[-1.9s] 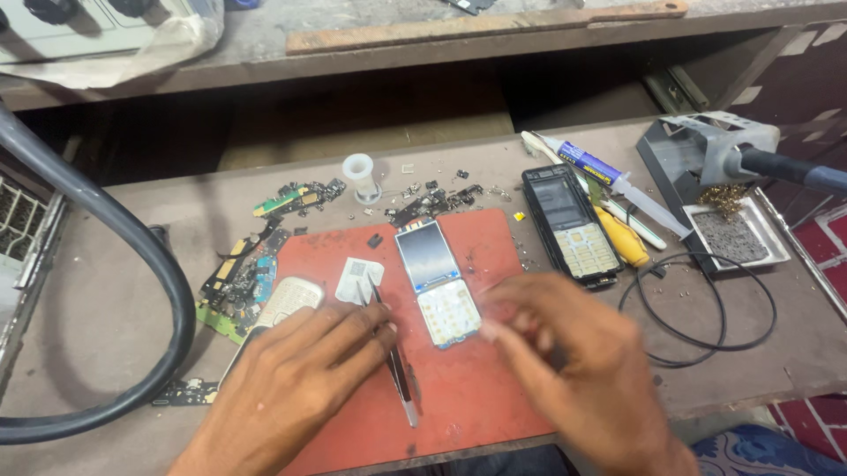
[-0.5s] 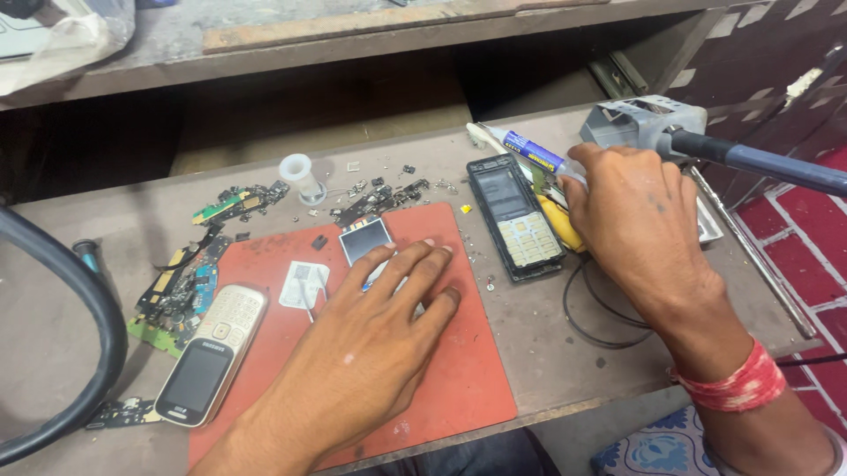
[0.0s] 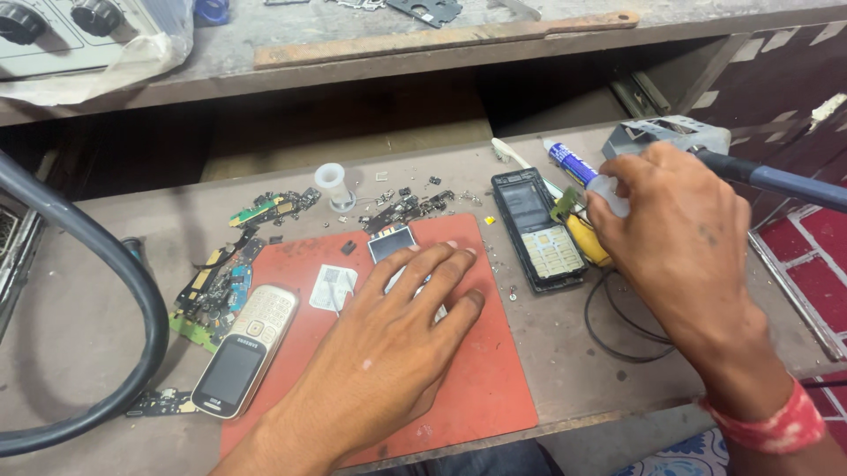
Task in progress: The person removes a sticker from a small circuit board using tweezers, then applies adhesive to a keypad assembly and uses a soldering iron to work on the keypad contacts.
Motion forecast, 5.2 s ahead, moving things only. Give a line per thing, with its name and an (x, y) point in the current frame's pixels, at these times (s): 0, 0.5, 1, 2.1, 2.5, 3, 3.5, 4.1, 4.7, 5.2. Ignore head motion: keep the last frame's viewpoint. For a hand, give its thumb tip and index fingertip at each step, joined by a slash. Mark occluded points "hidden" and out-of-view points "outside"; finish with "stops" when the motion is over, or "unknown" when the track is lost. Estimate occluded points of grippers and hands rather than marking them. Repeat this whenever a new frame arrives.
syringe with blue label: (598, 185) (575, 228) (539, 274) (580, 274) (588, 284) (572, 287) (563, 283) stops
left hand: (442, 335)/(467, 292) (461, 289)/(477, 221) (460, 269)/(470, 234) (427, 302)/(447, 264) (417, 365)/(413, 322) (412, 368)/(422, 347) (418, 361)/(415, 338) stops
right hand: (587, 195)/(607, 168) (574, 242)/(579, 192) (564, 293)/(550, 238) (774, 227)/(576, 285) (762, 223)/(592, 299) (725, 224)/(586, 302) (702, 216)/(574, 301) (702, 218)/(573, 300) (699, 215)/(573, 296) (706, 222)/(578, 301)

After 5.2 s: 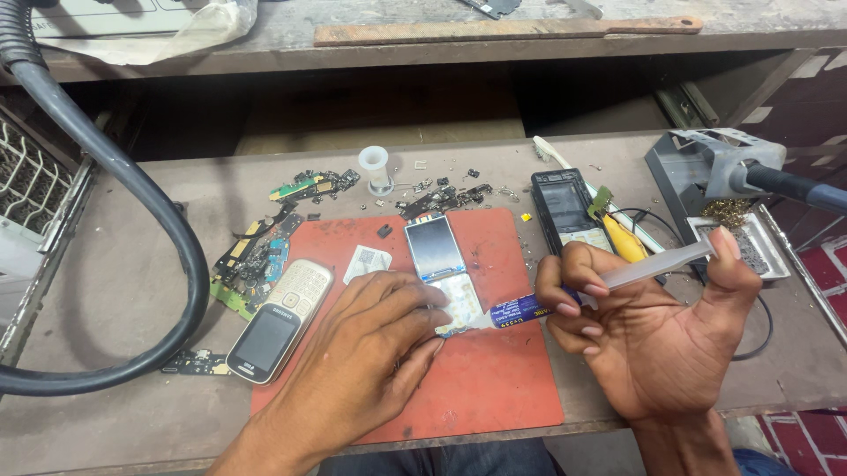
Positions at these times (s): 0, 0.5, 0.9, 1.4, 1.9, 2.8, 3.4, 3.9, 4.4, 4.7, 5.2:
right hand: (750, 239)/(606, 307) (753, 237)/(611, 301) (757, 240)/(612, 303) (747, 237)/(609, 292) (737, 233)/(612, 285) (742, 230)/(644, 286) (740, 230)/(631, 295) (732, 230)/(624, 286) stops

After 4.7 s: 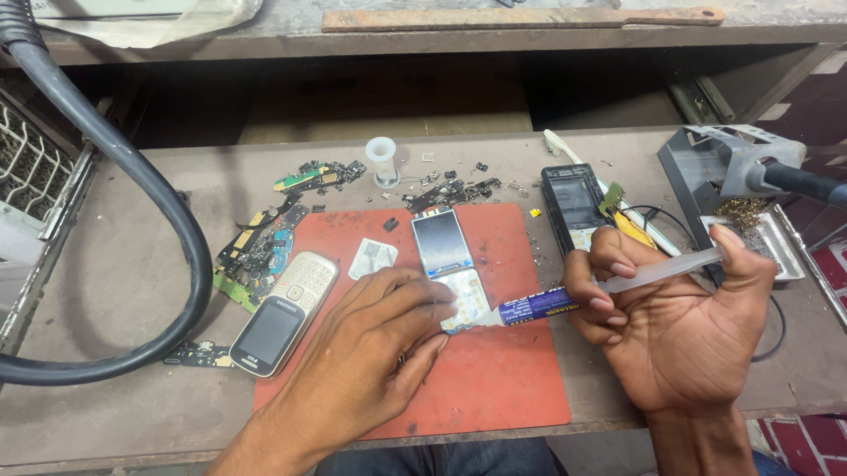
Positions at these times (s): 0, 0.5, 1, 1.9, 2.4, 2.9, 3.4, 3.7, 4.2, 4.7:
syringe with blue label: (600, 287) (600, 287) (601, 287) (611, 284) (610, 288) (599, 282) (606, 293) (604, 293) (609, 294) (632, 287)
left hand: (441, 345)/(445, 318) (442, 342)/(450, 312) (441, 342)/(449, 311) (442, 342)/(451, 307) (507, 352)/(504, 293) (508, 328)/(506, 289) (516, 334)/(518, 298) (514, 330)/(509, 297) (519, 341)/(521, 300) (435, 314)/(458, 285)
right hand: (743, 226)/(635, 279) (743, 231)/(634, 279) (741, 233)/(632, 280) (762, 231)/(642, 278) (749, 236)/(644, 288) (751, 231)/(618, 265) (805, 234)/(658, 287) (780, 247)/(643, 280) (779, 248)/(661, 303) (817, 246)/(693, 290)

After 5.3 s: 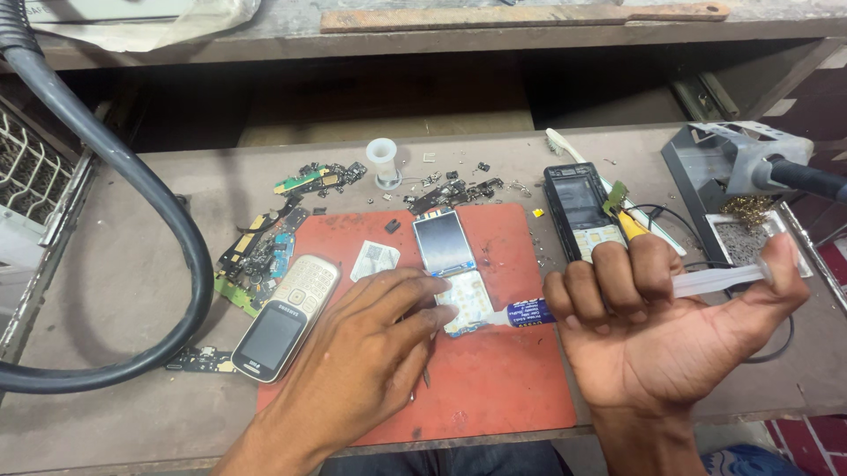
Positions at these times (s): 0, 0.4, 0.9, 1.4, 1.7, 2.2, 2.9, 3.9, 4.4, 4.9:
right hand: (795, 248)/(670, 306) (789, 253)/(662, 312) (788, 256)/(662, 312) (783, 259)/(660, 313) (782, 257)/(661, 314) (786, 258)/(661, 313) (790, 259)/(662, 313) (800, 268)/(665, 312) (789, 268)/(663, 319) (786, 262)/(670, 317)

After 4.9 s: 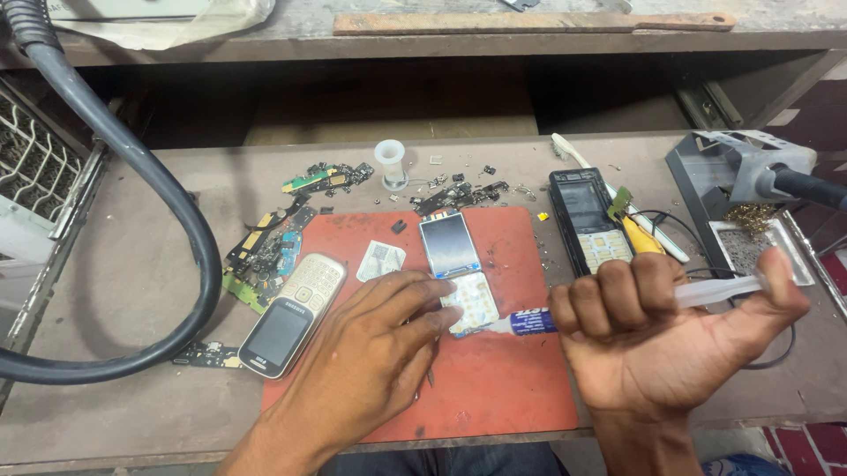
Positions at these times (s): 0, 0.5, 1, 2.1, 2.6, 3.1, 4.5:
syringe with blue label: (619, 304) (616, 305) (623, 310) (554, 309) (546, 285) (545, 278) (560, 264)
left hand: (431, 343)/(452, 312) (430, 343)/(450, 312) (432, 341)/(450, 310) (429, 339)/(444, 310) (434, 330)/(445, 298) (438, 328)/(443, 301) (430, 332)/(435, 312)
right hand: (788, 269)/(672, 321) (794, 268)/(668, 322) (796, 280)/(677, 328) (564, 358)/(543, 373) (561, 311)/(526, 294) (558, 317)/(515, 273) (579, 473)/(579, 445)

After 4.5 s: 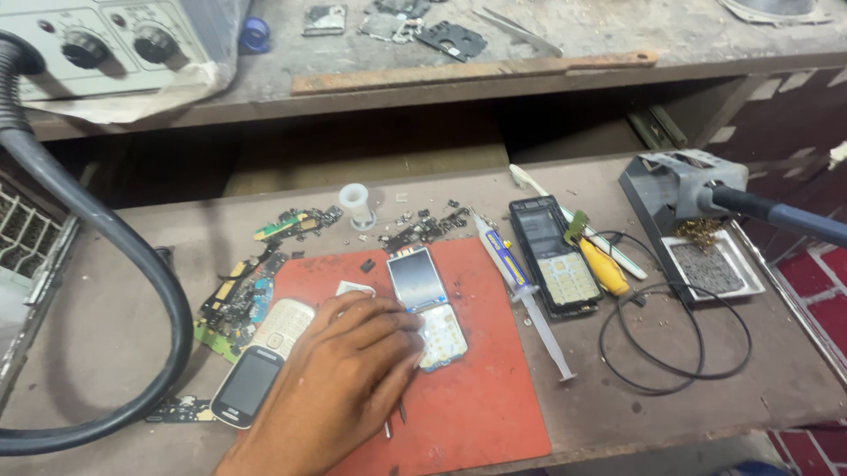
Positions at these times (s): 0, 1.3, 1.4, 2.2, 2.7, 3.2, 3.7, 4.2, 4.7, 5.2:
left hand: (409, 365)/(414, 344) (409, 367)/(415, 346) (408, 368)/(414, 346) (417, 370)/(413, 347) (401, 375)/(410, 349) (396, 373)/(404, 351) (395, 374)/(404, 349) (384, 369)/(396, 346) (375, 364)/(384, 343) (376, 361)/(384, 341)

